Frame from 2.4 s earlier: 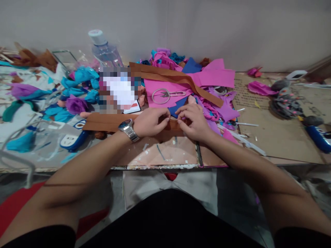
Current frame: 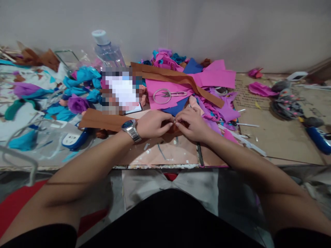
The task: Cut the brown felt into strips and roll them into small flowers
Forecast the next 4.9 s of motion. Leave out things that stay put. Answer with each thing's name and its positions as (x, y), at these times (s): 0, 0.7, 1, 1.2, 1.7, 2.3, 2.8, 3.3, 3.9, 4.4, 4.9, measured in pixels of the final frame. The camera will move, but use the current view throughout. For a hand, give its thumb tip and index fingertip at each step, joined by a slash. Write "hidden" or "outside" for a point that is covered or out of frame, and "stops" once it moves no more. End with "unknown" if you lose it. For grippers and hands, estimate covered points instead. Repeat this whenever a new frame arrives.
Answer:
left hand: (171, 125)/(172, 126) (172, 124)/(171, 127) (171, 125)/(170, 128) (171, 125)/(169, 128) (168, 124)/(169, 127) (172, 121)/(167, 127) (171, 120)/(165, 127) (174, 121)/(171, 125) (173, 121)/(170, 125) (175, 121)/(172, 125) (175, 121)/(173, 123)

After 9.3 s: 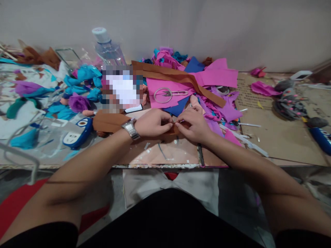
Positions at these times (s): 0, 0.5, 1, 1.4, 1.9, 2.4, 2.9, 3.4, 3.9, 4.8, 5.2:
left hand: (172, 126)/(170, 129) (170, 126)/(168, 129) (173, 124)/(168, 128) (176, 122)/(168, 127) (175, 123)/(169, 128) (176, 121)/(173, 124) (176, 122)/(174, 124) (176, 122)/(175, 124) (174, 123)/(174, 124) (172, 122)/(169, 125) (172, 120)/(169, 123)

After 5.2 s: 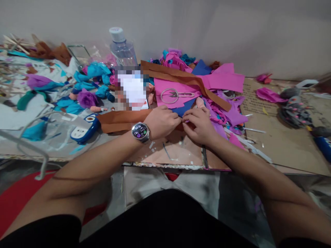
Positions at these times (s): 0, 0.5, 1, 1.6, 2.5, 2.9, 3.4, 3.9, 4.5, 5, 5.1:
left hand: (178, 121)/(174, 124) (177, 120)/(176, 121) (177, 124)/(178, 125) (178, 125)/(174, 129) (174, 124)/(175, 128) (179, 123)/(175, 127) (181, 121)/(177, 125) (182, 121)/(178, 125) (182, 121)/(179, 121) stops

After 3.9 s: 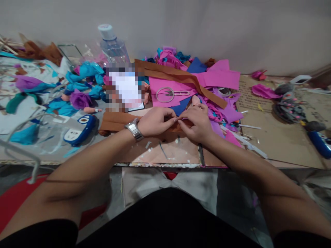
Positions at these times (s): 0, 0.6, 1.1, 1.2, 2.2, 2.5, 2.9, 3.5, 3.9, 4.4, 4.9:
left hand: (178, 120)/(175, 123) (178, 119)/(176, 120) (179, 120)/(177, 121) (179, 119)/(177, 121) (177, 121)/(176, 121) (173, 120)/(176, 119) (169, 117)/(171, 116) (164, 112)/(166, 111) (161, 109)/(163, 109) (173, 123)/(172, 124) (164, 113)/(165, 114)
right hand: (179, 121)/(179, 121) (180, 119)/(180, 120) (181, 119)/(181, 120) (180, 120)/(181, 120) (181, 120)/(180, 120) (181, 120)/(180, 120) (184, 118)/(183, 119) (186, 117)/(186, 118) (186, 119)/(185, 120) (179, 122)/(178, 123) (186, 118)/(186, 119)

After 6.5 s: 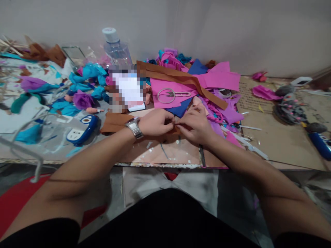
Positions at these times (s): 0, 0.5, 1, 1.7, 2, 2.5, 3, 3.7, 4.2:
left hand: (172, 126)/(171, 129) (174, 123)/(171, 127) (174, 122)/(171, 127) (177, 121)/(172, 126) stops

